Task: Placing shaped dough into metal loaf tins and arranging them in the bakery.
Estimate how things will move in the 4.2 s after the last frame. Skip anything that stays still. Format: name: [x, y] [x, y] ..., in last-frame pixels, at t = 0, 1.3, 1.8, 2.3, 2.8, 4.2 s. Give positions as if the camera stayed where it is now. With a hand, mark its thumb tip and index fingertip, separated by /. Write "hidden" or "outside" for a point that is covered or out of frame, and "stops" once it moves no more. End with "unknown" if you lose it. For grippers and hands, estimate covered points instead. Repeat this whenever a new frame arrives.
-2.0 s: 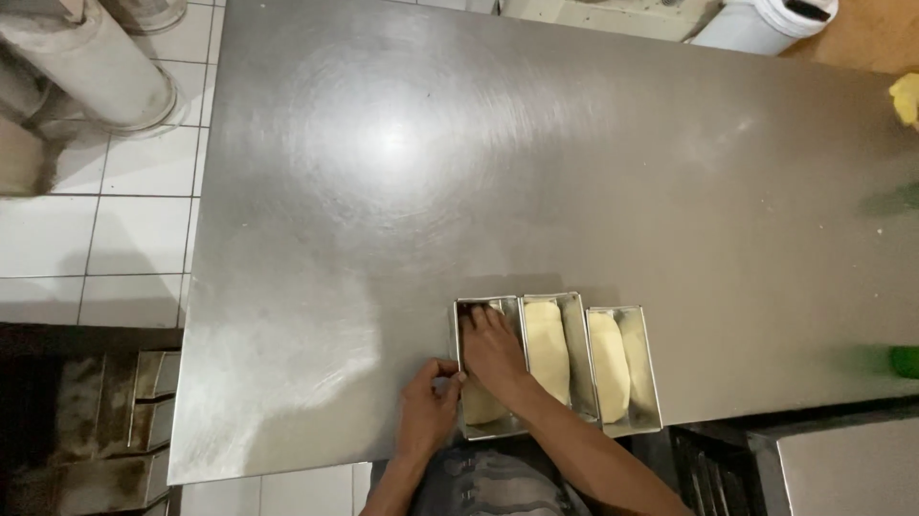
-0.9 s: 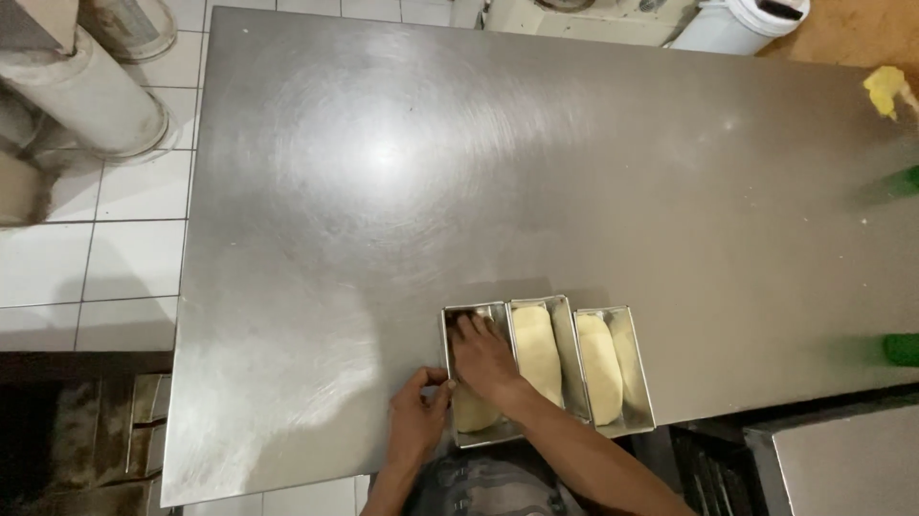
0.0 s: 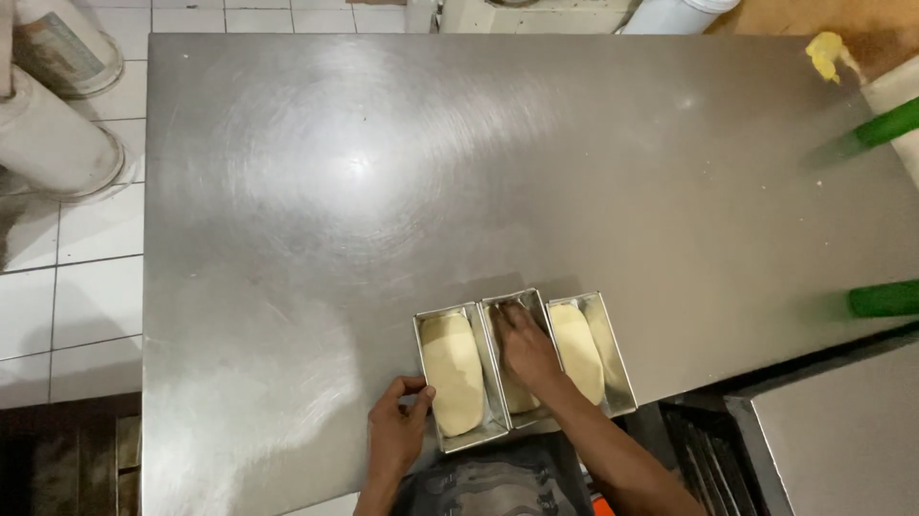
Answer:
metal loaf tin with dough: [461, 377] [458, 379] [457, 376] [460, 375] [459, 378] [395, 383]
metal loaf tin with dough: [524, 358] [524, 358] [524, 358] [524, 358] [524, 360] [464, 371]
metal loaf tin with dough: [589, 357] [589, 357] [589, 357] [585, 355] [584, 356] [526, 350]
left hand: [429, 391]/[429, 392] [430, 390]/[429, 391] [429, 389]/[428, 389] [439, 389]/[426, 354] [483, 372]/[495, 368] [450, 367]/[425, 366]
right hand: [511, 337]/[495, 311] [558, 338]/[544, 316] [566, 337]/[546, 316] [576, 334]/[556, 305] [558, 332]/[545, 319] [548, 332]/[559, 334]

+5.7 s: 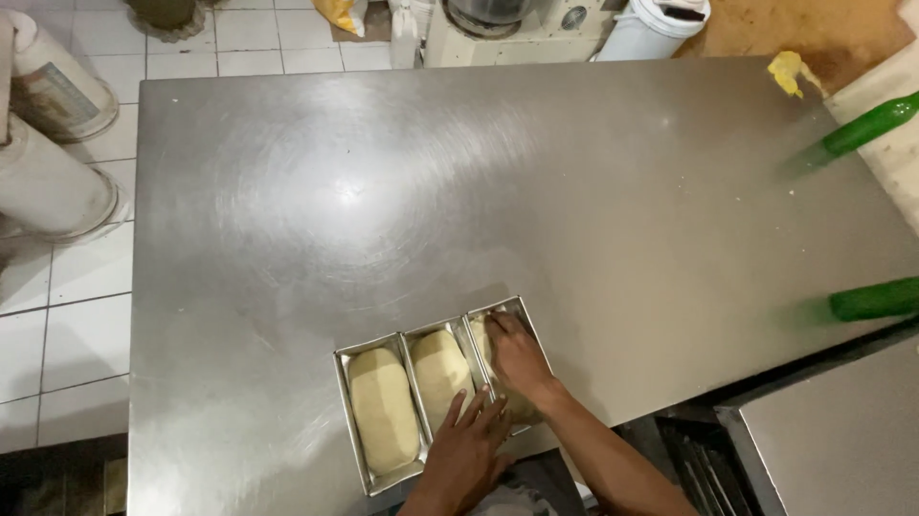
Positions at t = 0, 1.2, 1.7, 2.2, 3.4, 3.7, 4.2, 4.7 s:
left hand: [513, 461]/[511, 414] [467, 462]/[468, 415] [448, 487]/[447, 426] [442, 498]/[448, 425] [352, 426]/[337, 385] stops
right hand: [502, 347]/[486, 320] [470, 365]/[445, 344] [427, 380]/[415, 350] [428, 369]/[410, 353] [378, 385]/[356, 359] [363, 389]/[354, 364] [359, 410]/[342, 369] [381, 390]/[365, 357]

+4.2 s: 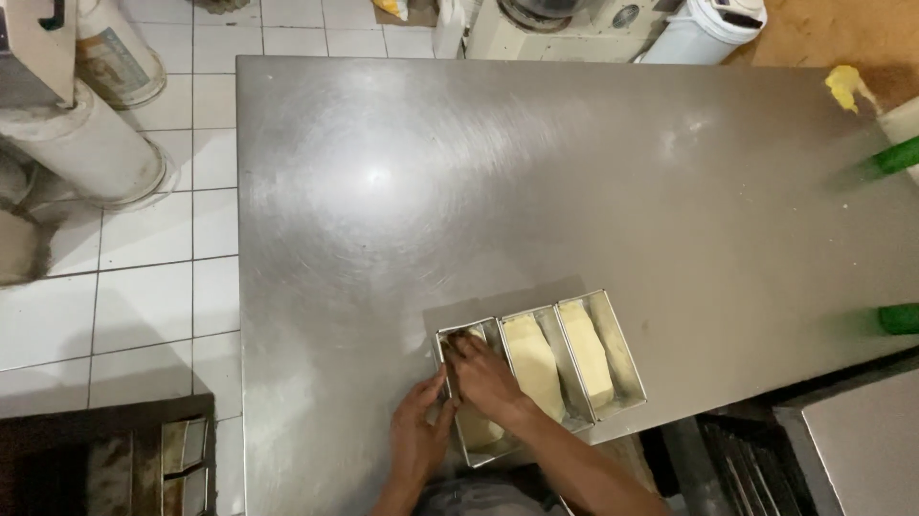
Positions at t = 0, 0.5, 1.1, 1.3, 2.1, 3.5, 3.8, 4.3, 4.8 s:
right hand: [455, 386]/[442, 345] [475, 368]/[459, 336] [458, 366]/[448, 353] [475, 363]/[463, 350] [462, 389]/[476, 401] [462, 405]/[479, 419] [479, 427]/[479, 429] [455, 366]/[454, 375] [479, 435]/[486, 437]

